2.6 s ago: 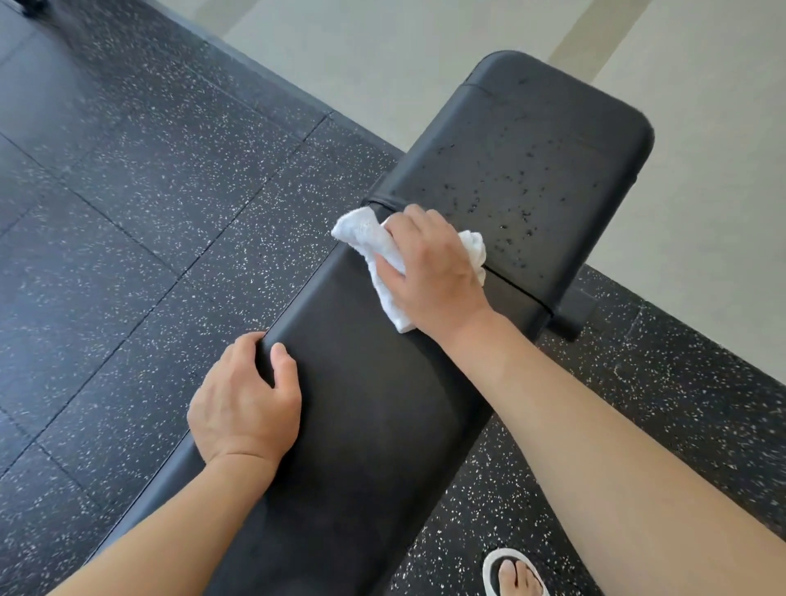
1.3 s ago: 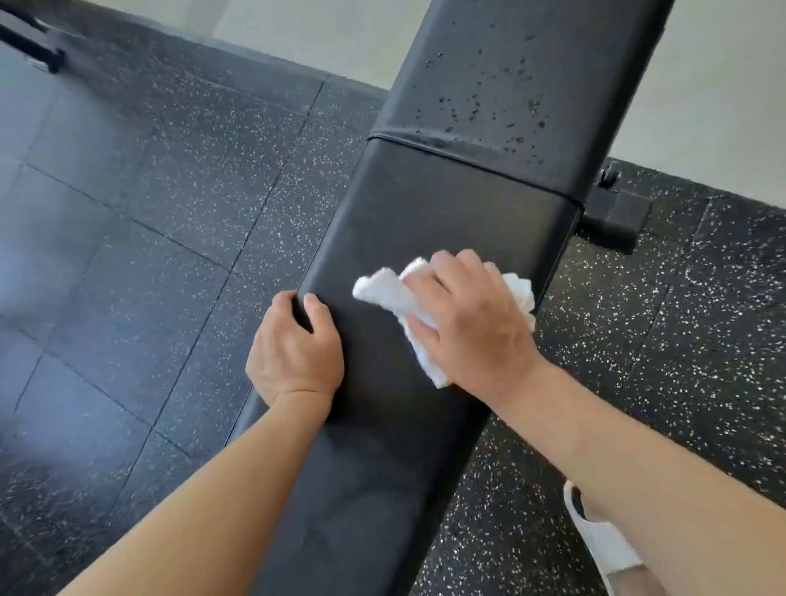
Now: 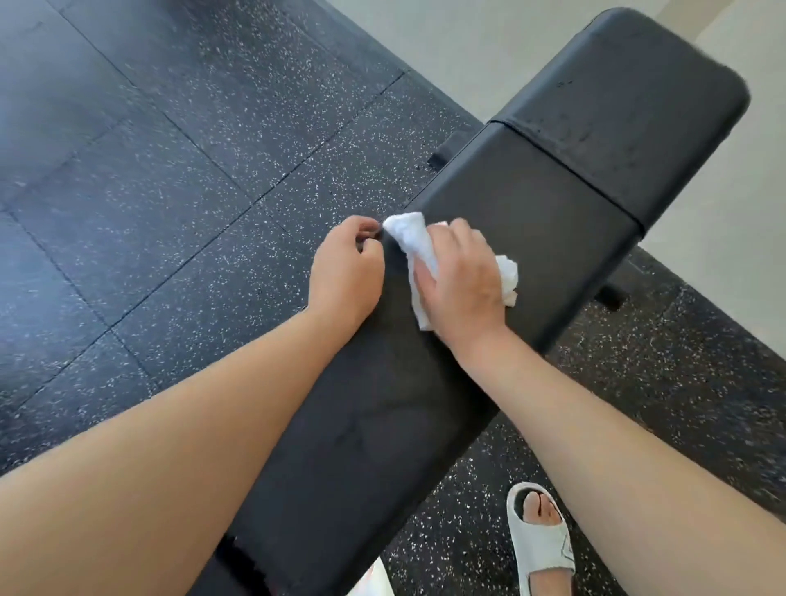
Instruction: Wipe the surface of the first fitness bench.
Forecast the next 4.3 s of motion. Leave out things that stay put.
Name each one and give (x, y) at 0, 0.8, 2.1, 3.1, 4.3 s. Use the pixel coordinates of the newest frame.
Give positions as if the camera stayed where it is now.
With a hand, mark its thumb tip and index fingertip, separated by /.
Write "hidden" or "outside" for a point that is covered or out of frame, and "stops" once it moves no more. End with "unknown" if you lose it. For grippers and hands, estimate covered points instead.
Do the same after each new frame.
white cleaning cloth: (432, 264) (478, 259) (574, 290) (551, 332) (578, 209)
left hand: (366, 247)/(378, 234) (355, 314)/(342, 281) (492, 165)/(456, 150) (490, 167)/(454, 152) (499, 173)/(458, 152)
right hand: (434, 247)/(431, 252) (472, 249)/(482, 243) (582, 289)/(583, 267) (557, 331)/(564, 315) (571, 209)/(559, 176)

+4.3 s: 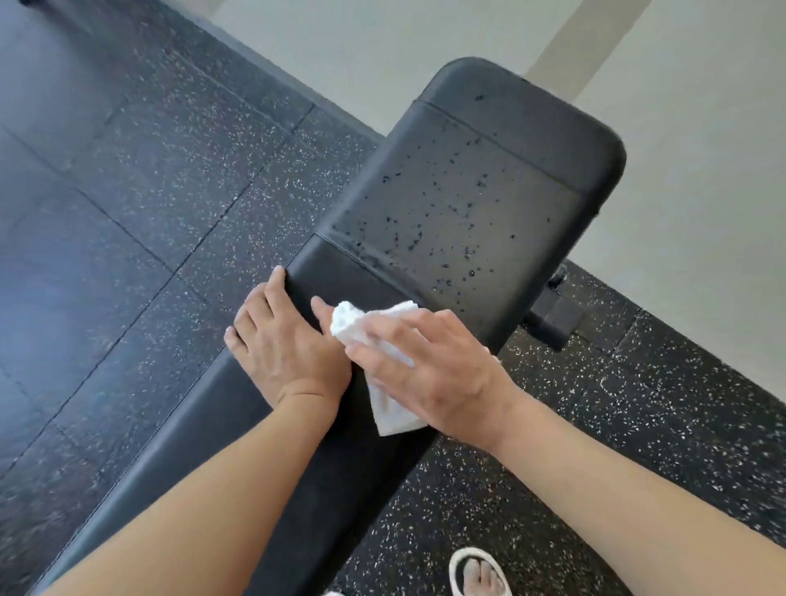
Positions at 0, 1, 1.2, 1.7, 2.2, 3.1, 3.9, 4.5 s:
white cleaning cloth: (388, 359) (350, 368) (281, 310) (373, 404) (309, 329) (314, 333) (372, 284) (298, 239)
left hand: (315, 304)/(277, 275) (287, 320)/(268, 281) (228, 392)/(206, 355) (265, 338)/(247, 318) stops
right hand: (388, 351)/(354, 328) (344, 362)/(340, 315) (273, 297)/(267, 268) (384, 418)/(373, 369) (302, 315)/(309, 291) (300, 317)/(309, 300) (371, 269)/(375, 249) (293, 222)/(305, 211)

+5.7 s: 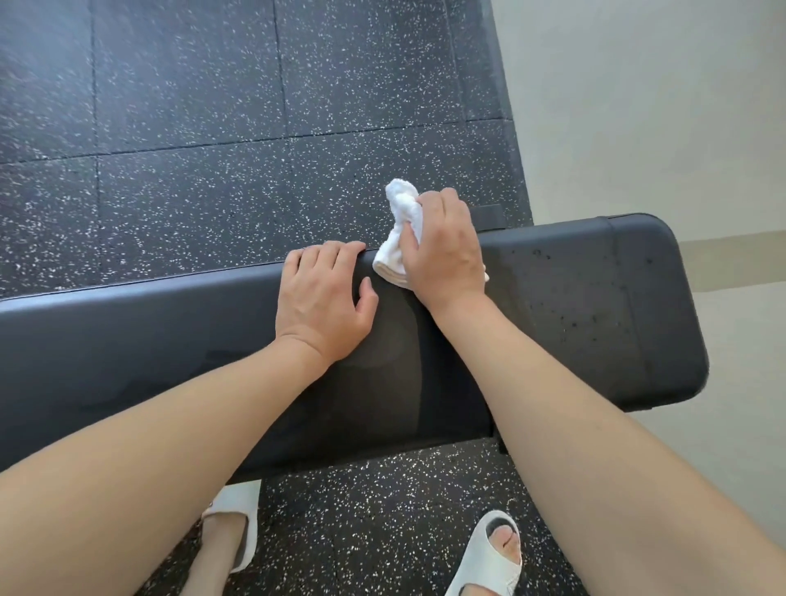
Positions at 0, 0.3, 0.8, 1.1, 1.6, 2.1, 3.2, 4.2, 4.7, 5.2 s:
white cleaning cloth: (400, 236) (427, 308) (513, 399) (535, 307) (526, 228) (453, 207) (539, 312) (564, 367) (522, 246) (547, 350)
left hand: (363, 280)/(352, 250) (365, 282)/(358, 249) (427, 238)/(419, 266) (431, 229)/(428, 265) (427, 228)/(425, 258) (427, 231)/(433, 256) (427, 227)/(423, 254) (431, 229)/(431, 255) stops
right hand: (411, 221)/(421, 220) (436, 298)/(441, 286) (528, 393)/(528, 376) (549, 300)/(558, 282) (538, 228)/(551, 214) (456, 204)/(466, 194) (549, 309)/(558, 296) (573, 362)/(580, 344) (530, 232)/(545, 226) (554, 347)/(561, 326)

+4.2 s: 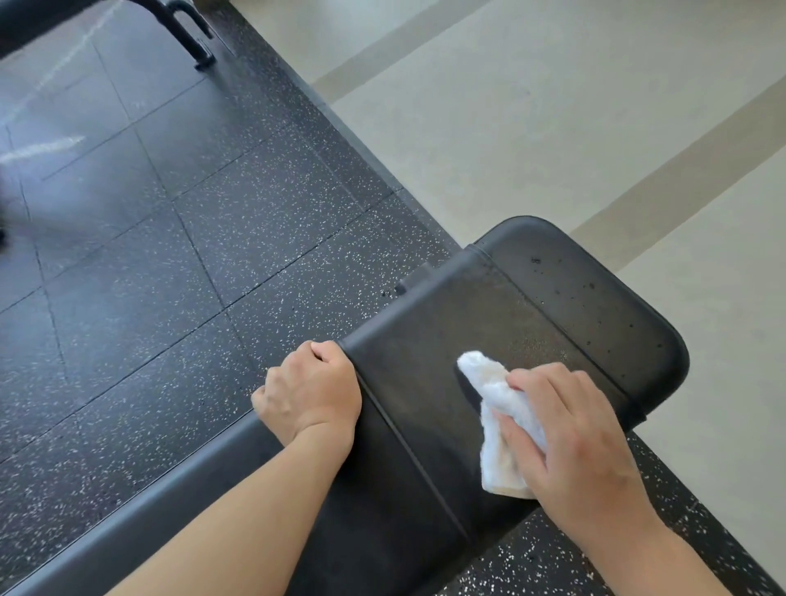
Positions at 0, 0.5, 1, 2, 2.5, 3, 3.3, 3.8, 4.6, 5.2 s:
white cleaning cloth: (506, 424) (401, 315) (481, 412) (400, 295) (410, 290) (505, 351) (427, 252) (477, 372) (607, 392) (539, 487)
left hand: (309, 348)/(328, 369) (306, 351)/(329, 376) (309, 350)/(330, 376) (312, 351)/(331, 368) (313, 347)/(335, 365) (308, 349)/(325, 372) (306, 350)/(326, 371) (309, 351)/(323, 365) (463, 363)/(474, 311) (464, 365)/(473, 311)
right hand: (511, 414)/(510, 387) (398, 300)/(413, 285) (489, 403)/(480, 377) (384, 267)/(399, 267) (409, 273)/(418, 275) (522, 329)/(515, 331) (433, 234)/(438, 228) (486, 358)/(494, 348) (623, 406)/(639, 397) (548, 486)/(567, 475)

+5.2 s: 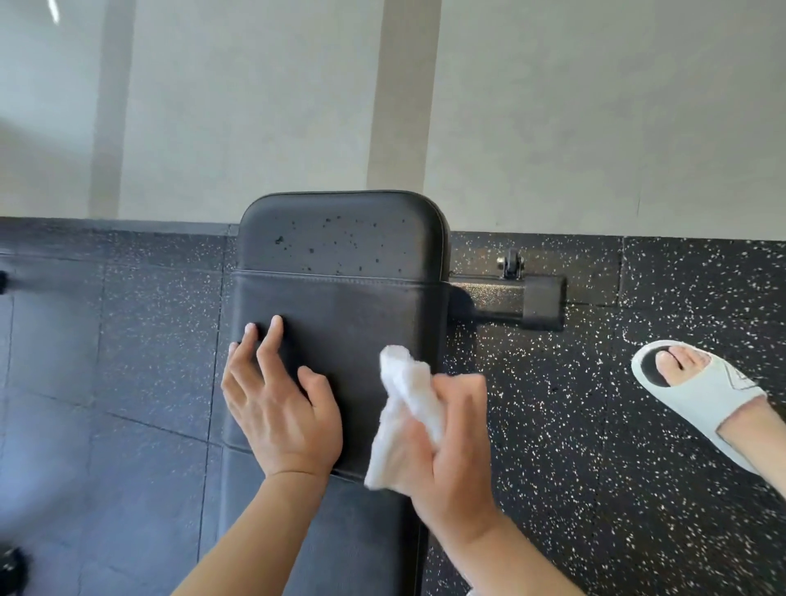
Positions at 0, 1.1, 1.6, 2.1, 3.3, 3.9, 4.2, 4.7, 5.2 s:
white cleaning cloth: (404, 415) (230, 271) (329, 265) (227, 286) (232, 255) (226, 246) (260, 190) (262, 200) (392, 192)
left hand: (298, 373)/(273, 325) (306, 372)/(273, 324) (305, 374)/(278, 327) (309, 377)/(280, 329) (222, 316)/(241, 322) (223, 315)/(245, 319) (219, 314)/(243, 322) (220, 315)/(241, 328) (219, 313)/(244, 329)
right hand: (411, 407)/(420, 383) (224, 256)/(225, 243) (314, 248)/(310, 237) (207, 272)/(215, 264) (224, 265)/(224, 253) (210, 252)/(225, 245) (243, 183)/(263, 192) (243, 189)/(265, 189) (380, 176)/(390, 185)

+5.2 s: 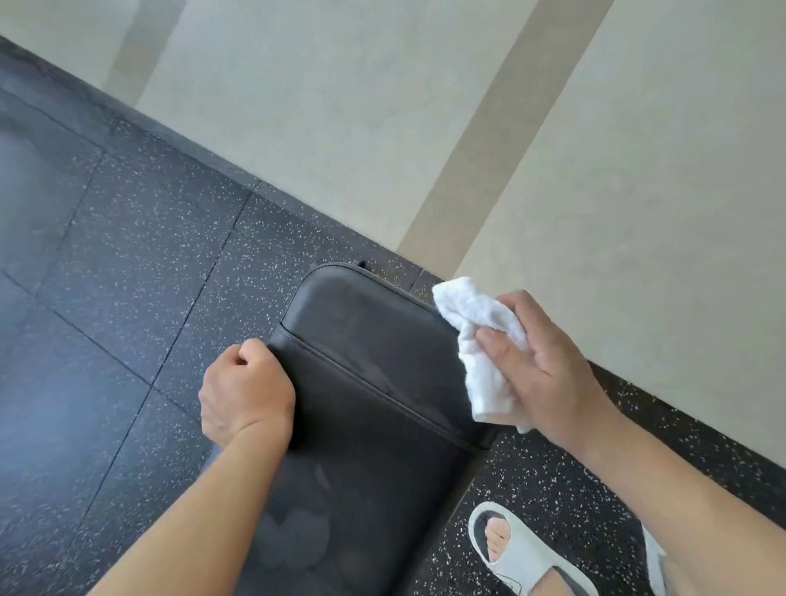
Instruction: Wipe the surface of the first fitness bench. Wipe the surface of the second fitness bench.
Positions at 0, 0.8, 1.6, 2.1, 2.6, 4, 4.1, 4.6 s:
white cleaning cloth: (484, 350) (512, 406) (435, 441) (257, 321) (352, 412) hidden hidden hidden
right hand: (480, 332)/(482, 336) (517, 399)/(521, 394) (453, 431)/(442, 414) (268, 321)/(271, 301) (350, 394)/(353, 377) unknown

